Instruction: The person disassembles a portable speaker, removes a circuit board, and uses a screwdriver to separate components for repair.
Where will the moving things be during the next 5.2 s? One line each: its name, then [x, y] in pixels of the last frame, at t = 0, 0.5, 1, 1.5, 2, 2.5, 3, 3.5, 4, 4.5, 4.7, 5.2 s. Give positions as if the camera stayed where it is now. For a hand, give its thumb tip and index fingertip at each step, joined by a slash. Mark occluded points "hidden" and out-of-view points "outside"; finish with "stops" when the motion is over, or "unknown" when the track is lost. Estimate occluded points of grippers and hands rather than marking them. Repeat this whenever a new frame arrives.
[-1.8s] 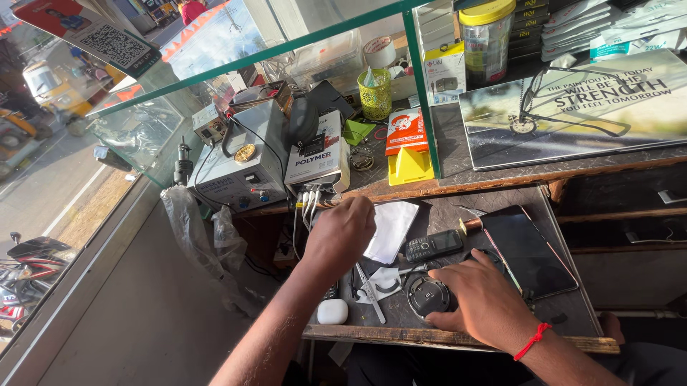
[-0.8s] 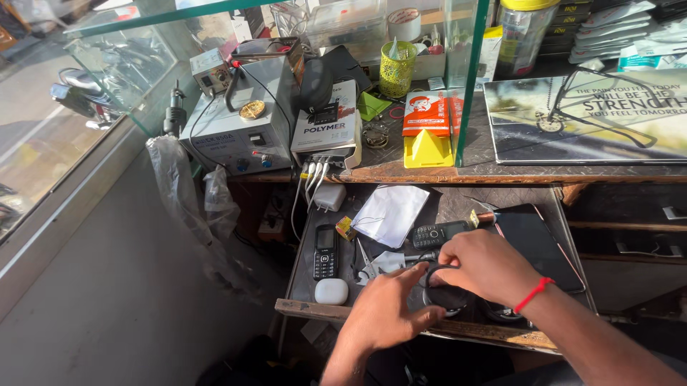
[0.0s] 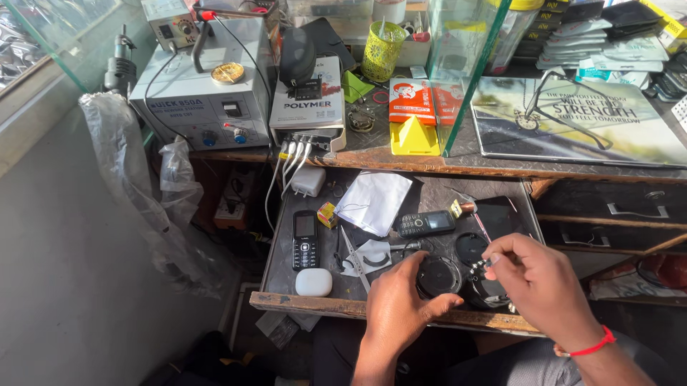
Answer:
green screwdriver with white cap: hidden [387, 257] [442, 244] [485, 245] [478, 233] hidden hidden hidden hidden hidden hidden hidden
left hand: [465, 305]/[421, 254] [378, 254]/[385, 251] [462, 238]/[438, 232] [493, 253]/[488, 237] [485, 241]/[482, 227] [493, 247]/[479, 235] [495, 250]/[476, 237] [488, 245]/[490, 230] [495, 246]/[483, 223] [498, 250]/[487, 227] stops
right hand: [486, 258]/[482, 256] [483, 247]/[477, 241] [481, 255]/[472, 253] [459, 308]/[466, 252] [458, 308]/[463, 250] [464, 308]/[470, 255] [461, 309]/[468, 256] [461, 309]/[465, 255] [461, 310]/[466, 257] [459, 308]/[464, 257] [457, 306]/[462, 252] [456, 306]/[464, 251]

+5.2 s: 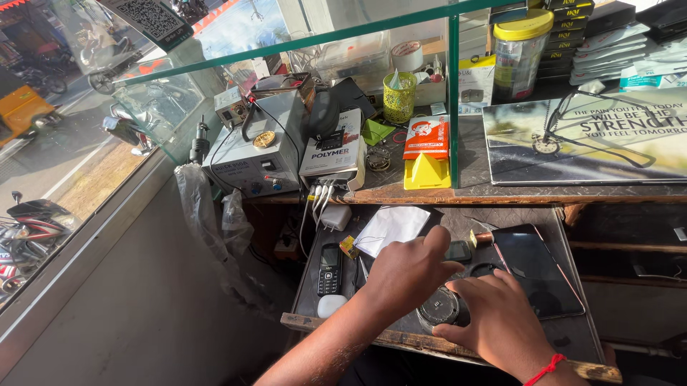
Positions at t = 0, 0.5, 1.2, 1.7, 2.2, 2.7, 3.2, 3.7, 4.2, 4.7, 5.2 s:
round black speaker housing: [441, 310] [442, 311] [419, 307] [420, 311] [420, 306] [423, 308] [423, 308] [423, 308] [426, 312] stops
round black speaker cover plate: [439, 307] [439, 308] [425, 302] [435, 291] [456, 260] [453, 275] hidden hidden hidden hidden hidden
green screwdriver with white cap: hidden hidden hidden hidden [398, 295] [373, 295] [370, 297] [371, 298] [394, 307] stops
left hand: [459, 277]/[444, 253] [453, 279]/[440, 252] [403, 328]/[393, 278] [431, 334]/[411, 278] [426, 329]/[407, 282] [393, 298]/[395, 283] [388, 296]/[392, 285] [389, 297]/[394, 288] [407, 317]/[407, 289] [409, 308]/[410, 287] [425, 328]/[412, 284]
right hand: [436, 332]/[448, 279] [435, 332]/[449, 279] [425, 332]/[427, 273] [421, 314]/[432, 272] [440, 275]/[449, 244] [454, 287]/[440, 248] [432, 322]/[417, 287] [436, 325]/[422, 287] [437, 329]/[422, 290] [436, 313]/[423, 287] [445, 310]/[437, 290]

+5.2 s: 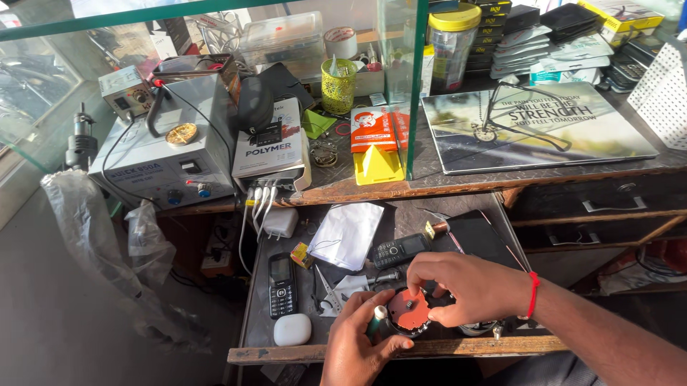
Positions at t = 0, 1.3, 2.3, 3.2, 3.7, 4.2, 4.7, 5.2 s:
round black speaker housing: [408, 316] [406, 314] [406, 314] [410, 305] [411, 300] [417, 306] stops
green screwdriver with white cap: [377, 320] [364, 277] [374, 289] [382, 287] [386, 290] [397, 297] [387, 292] [391, 300]
round green and copper circuit board: [409, 309] [402, 270] [405, 270] [418, 273] [425, 269] [419, 267] [427, 264] [426, 271]
left hand: [415, 341]/[390, 293] [381, 267]/[383, 276] [396, 287]/[392, 285] [401, 301]/[397, 279] [416, 305]/[402, 282] [425, 304]/[411, 285] [397, 289]/[399, 281] [420, 292]/[409, 286]
right hand: [434, 317]/[421, 297] [417, 272]/[410, 260] [418, 274]/[410, 258] [429, 273]/[426, 265] [437, 273]/[437, 268] [432, 270]/[432, 268] [434, 267]/[425, 246] [435, 273]/[424, 257]

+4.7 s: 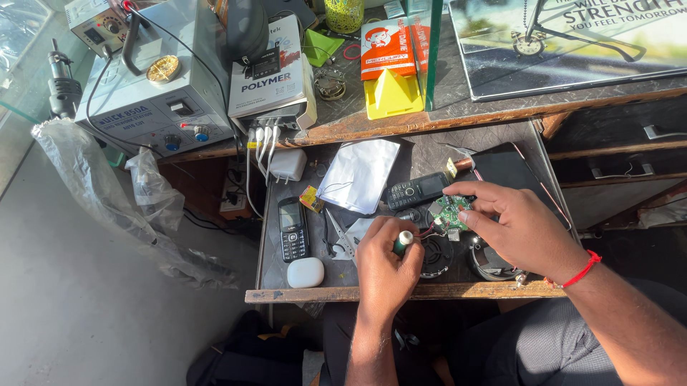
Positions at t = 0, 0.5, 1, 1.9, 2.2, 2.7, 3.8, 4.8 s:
round green and copper circuit board: [450, 212] [448, 219] [447, 220] [442, 228] [442, 228] [441, 228] [435, 227] [435, 227]
left hand: [414, 239]/[416, 231] [440, 243]/[427, 236] [430, 239]/[427, 230] [426, 245]/[425, 243] stops
right hand: [458, 215]/[448, 190] [458, 221]/[447, 203] [453, 222]/[446, 210] [450, 224]/[449, 220] [449, 224]/[451, 220] [448, 224]/[453, 221] [434, 224]/[437, 223] [433, 225]/[435, 222]

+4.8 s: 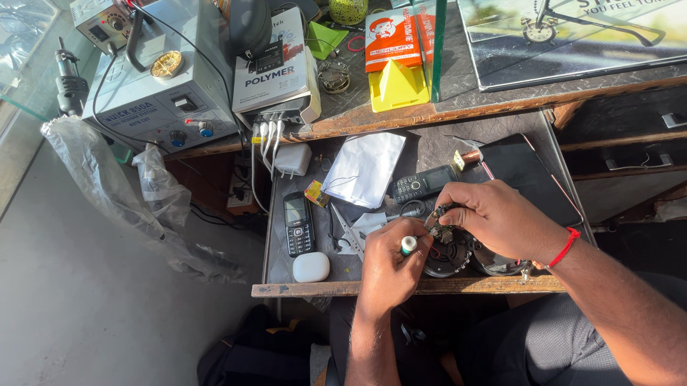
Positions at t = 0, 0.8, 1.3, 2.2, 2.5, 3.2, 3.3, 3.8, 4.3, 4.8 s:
green screwdriver with white cap: [408, 246] [408, 248] [410, 250] [412, 255] [411, 254] [409, 254] [409, 254] [412, 265] [415, 264] [415, 257]
round green and copper circuit board: [440, 220] [440, 222] [438, 223] [443, 225] [446, 223] [441, 230] [441, 229] [445, 228] [449, 237] [442, 228]
left hand: [429, 238]/[428, 237] [434, 239]/[426, 233] [429, 235]/[426, 230] [427, 239]/[427, 236] [431, 239]/[430, 234] [428, 249]/[427, 247] [428, 248]/[426, 246] [437, 251]/[432, 244] [441, 255]/[437, 242] [438, 247]/[433, 245]
right hand: [439, 218]/[440, 214] [442, 220]/[439, 207] [442, 227]/[442, 210] [442, 220]/[437, 211] [445, 219]/[439, 209] [442, 227]/[439, 219] [443, 225]/[440, 220] [451, 225]/[443, 224] [459, 237]/[459, 239] [445, 232]/[438, 221]

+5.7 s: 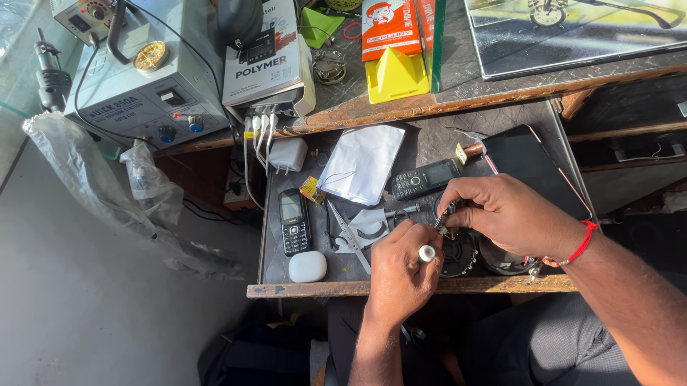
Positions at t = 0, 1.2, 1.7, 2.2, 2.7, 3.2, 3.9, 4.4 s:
green screwdriver with white cap: [426, 254] [417, 256] [425, 257] [422, 260] [423, 262] [418, 263] [412, 258] [407, 254]
round green and copper circuit board: [447, 220] [453, 215] [452, 222] [452, 221] [451, 221] [454, 205] [450, 214] [444, 213]
left hand: [443, 245]/[436, 239] [439, 237]/[431, 230] [441, 244]/[431, 238] [441, 246]/[432, 242] [439, 244]/[433, 242] [432, 252]/[429, 245] [438, 242]/[430, 234] [430, 237]/[423, 240]
right hand: [448, 221]/[442, 217] [438, 220]/[435, 209] [438, 227]/[433, 213] [442, 229]/[431, 213] [441, 229]/[432, 212] [444, 210]/[442, 202] [441, 221]/[432, 211] [450, 223]/[430, 197]

